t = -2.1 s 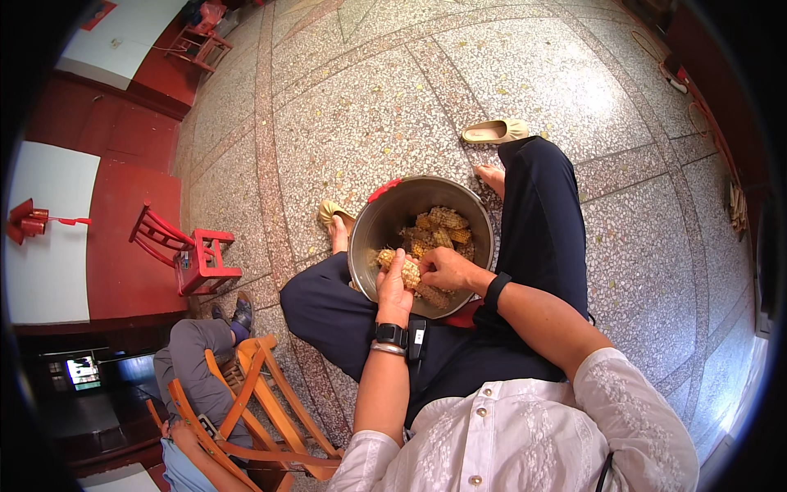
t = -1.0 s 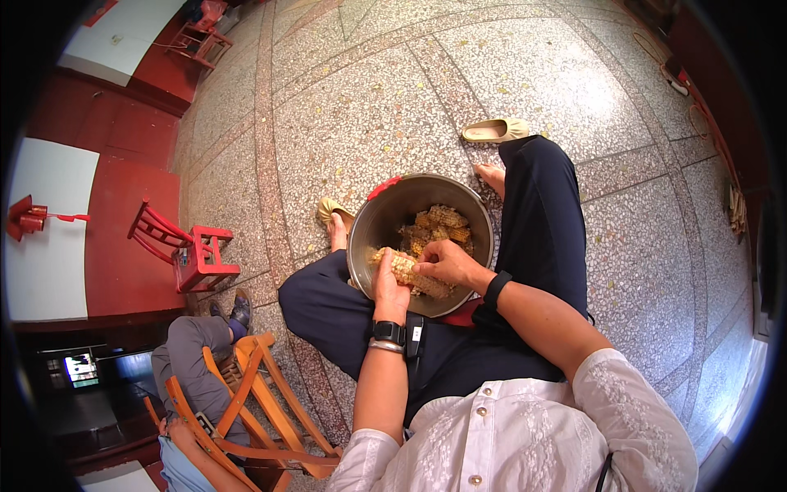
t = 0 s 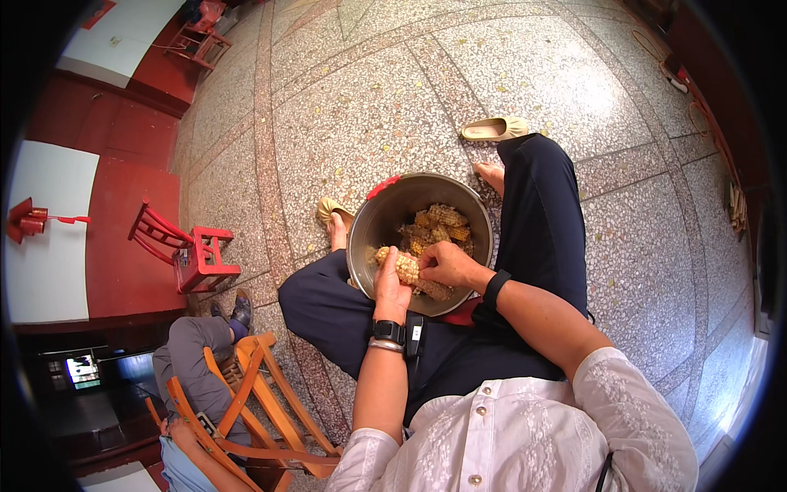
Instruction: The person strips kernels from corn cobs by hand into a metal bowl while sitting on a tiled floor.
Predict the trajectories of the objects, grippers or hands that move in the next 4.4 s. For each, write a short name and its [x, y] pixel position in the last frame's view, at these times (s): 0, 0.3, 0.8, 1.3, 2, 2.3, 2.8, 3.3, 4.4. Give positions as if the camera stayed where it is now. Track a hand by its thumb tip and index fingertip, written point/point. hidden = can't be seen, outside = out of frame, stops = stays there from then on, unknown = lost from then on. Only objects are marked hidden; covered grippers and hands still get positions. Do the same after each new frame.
right hand: [425, 275]/[426, 269] [426, 276]/[428, 271] [426, 263]/[429, 259] [425, 255]/[431, 256] [420, 272]/[427, 268] [425, 273]/[427, 269] [427, 275]/[429, 271] [428, 263]/[430, 261] [421, 274]/[427, 267]

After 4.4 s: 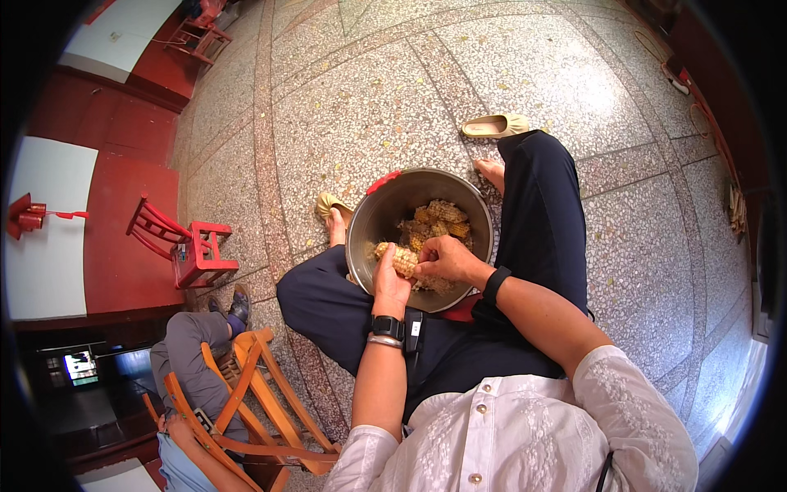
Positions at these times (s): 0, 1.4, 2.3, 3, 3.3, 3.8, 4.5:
right hand: [420, 270]/[426, 263] [425, 273]/[426, 265] [424, 271]/[424, 270] [433, 245]/[433, 242] [417, 256]/[427, 259] [420, 269]/[426, 265] [427, 272]/[427, 268]

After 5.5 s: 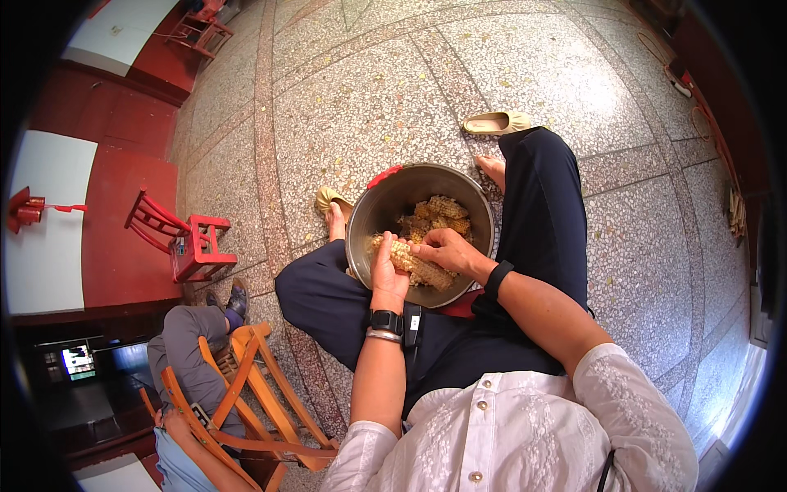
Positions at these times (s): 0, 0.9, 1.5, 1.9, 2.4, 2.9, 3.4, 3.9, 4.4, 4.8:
partly shelled pale yellow corn cob: [411, 262] [411, 263] [411, 262] [407, 263] [409, 263] [408, 260] [406, 264] [394, 258] hidden hidden
left hand: [384, 234]/[392, 237] [392, 236]/[396, 237] [391, 236]/[394, 237] [386, 238]/[390, 239] [384, 236]/[392, 238] [383, 237]/[393, 238] [381, 243]/[391, 242] [385, 252]/[394, 251] [386, 226]/[396, 233] [398, 228]/[405, 238]
right hand: [415, 249]/[427, 254] [424, 262]/[425, 260] [426, 265]/[427, 263] [433, 239]/[437, 241] [421, 248]/[430, 250] [415, 260]/[424, 257] [414, 265]/[419, 260] [413, 267]/[417, 260] [423, 234]/[429, 232] [414, 242]/[422, 242]

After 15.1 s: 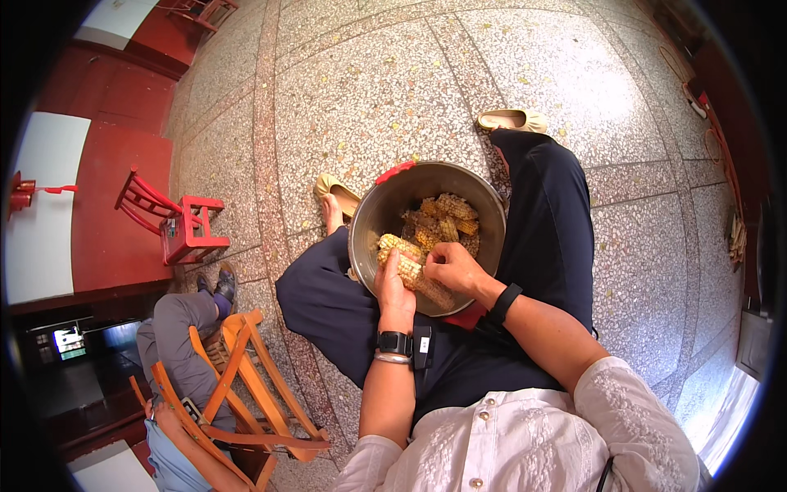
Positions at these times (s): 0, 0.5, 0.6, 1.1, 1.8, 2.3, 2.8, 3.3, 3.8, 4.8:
right hand: [428, 270]/[431, 271] [429, 246]/[435, 253] [424, 252]/[431, 258] [419, 270]/[427, 269] [423, 270]/[428, 271] [421, 266]/[426, 268] [422, 265]/[424, 268] [425, 272]/[427, 272] [430, 262]/[430, 267] [414, 275]/[426, 270]

